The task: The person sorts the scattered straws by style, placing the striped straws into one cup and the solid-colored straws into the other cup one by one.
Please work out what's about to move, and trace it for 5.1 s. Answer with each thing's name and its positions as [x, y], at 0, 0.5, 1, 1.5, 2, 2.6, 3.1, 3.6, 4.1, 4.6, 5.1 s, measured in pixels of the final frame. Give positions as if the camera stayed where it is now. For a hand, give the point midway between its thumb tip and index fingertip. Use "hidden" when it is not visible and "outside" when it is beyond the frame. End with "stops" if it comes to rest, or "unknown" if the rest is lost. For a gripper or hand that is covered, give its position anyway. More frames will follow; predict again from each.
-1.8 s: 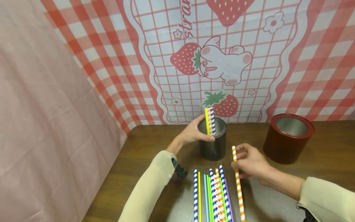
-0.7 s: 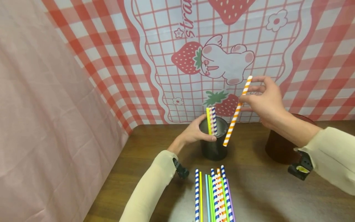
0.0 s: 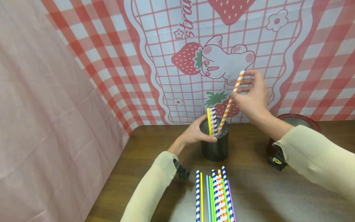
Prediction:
orange-and-white striped straw: [231, 102] [226, 112] [221, 117] [216, 122] stops
blue-and-white striped straw: [228, 194] [228, 194] [228, 194] [228, 194] [228, 194] [228, 194] [228, 194] [227, 194] [229, 195] [233, 194] [237, 187]
purple straw: [232, 202] [232, 202] [232, 202] [232, 202] [232, 202] [232, 202] [232, 202] [232, 202] [234, 200] [245, 199] [281, 197]
right hand: [241, 84] [232, 97] [225, 108] [223, 111] [232, 120] [233, 150] [231, 159] [225, 166] [225, 168] [227, 165] [231, 150]

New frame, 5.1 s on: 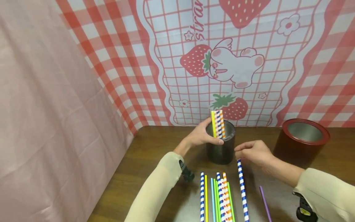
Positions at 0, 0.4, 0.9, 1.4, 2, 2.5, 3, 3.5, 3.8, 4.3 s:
blue-and-white striped straw: [243, 191] [243, 170] [238, 138] [236, 111] [236, 110] [231, 118] [222, 124] stops
right hand: [238, 153] [243, 129] [244, 100] [251, 77] [247, 82] [235, 95] [232, 105] [242, 117] [244, 130] [235, 155]

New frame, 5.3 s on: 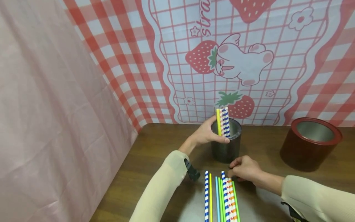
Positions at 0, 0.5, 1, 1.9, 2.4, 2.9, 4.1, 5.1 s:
orange-and-white striped straw: [232, 198] [236, 198] [242, 198] [248, 185] [243, 160] [240, 124] [228, 116] [217, 121]
green straw: [236, 202] [236, 202] [282, 203] [305, 198] stops
right hand: [232, 171] [233, 171] [234, 171] [238, 144] [247, 116] [258, 88] [237, 88] [222, 111]

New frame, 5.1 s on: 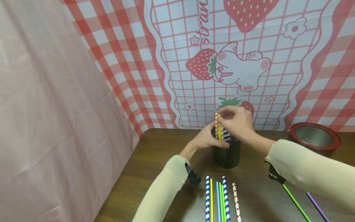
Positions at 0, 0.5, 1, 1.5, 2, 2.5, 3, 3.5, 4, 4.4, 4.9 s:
white straw with red dots: [237, 203] [237, 203] [237, 203] [237, 203] [237, 205] [241, 210] [243, 208] [246, 202] [246, 180] [261, 133] [260, 107]
right hand: [222, 115] [231, 128] [234, 150] [238, 178] [238, 192] [242, 198] [242, 198] [245, 187] [250, 155] [273, 118] [268, 97]

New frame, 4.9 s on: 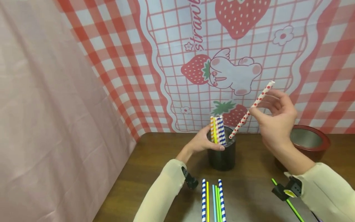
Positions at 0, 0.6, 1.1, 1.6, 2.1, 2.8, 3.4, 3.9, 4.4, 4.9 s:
white straw with red dots: [251, 110] [230, 117] [222, 123] [215, 130] stops
right hand: [259, 100] [239, 106] [232, 117] [234, 122] [236, 142] [225, 187] [222, 194] [224, 197] [222, 196] [228, 190]

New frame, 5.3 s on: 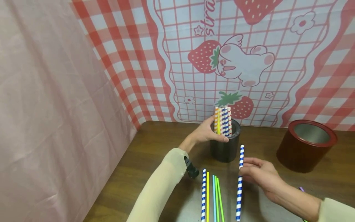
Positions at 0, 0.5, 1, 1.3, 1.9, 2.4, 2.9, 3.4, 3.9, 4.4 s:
blue-and-white striped straw: [240, 183] [248, 151] [248, 109] [238, 103] [223, 110] [223, 122] stops
right hand: [243, 164] [251, 135] [253, 100] [242, 95] [226, 105] [227, 110] [227, 129] [213, 170] [207, 175] [206, 176]

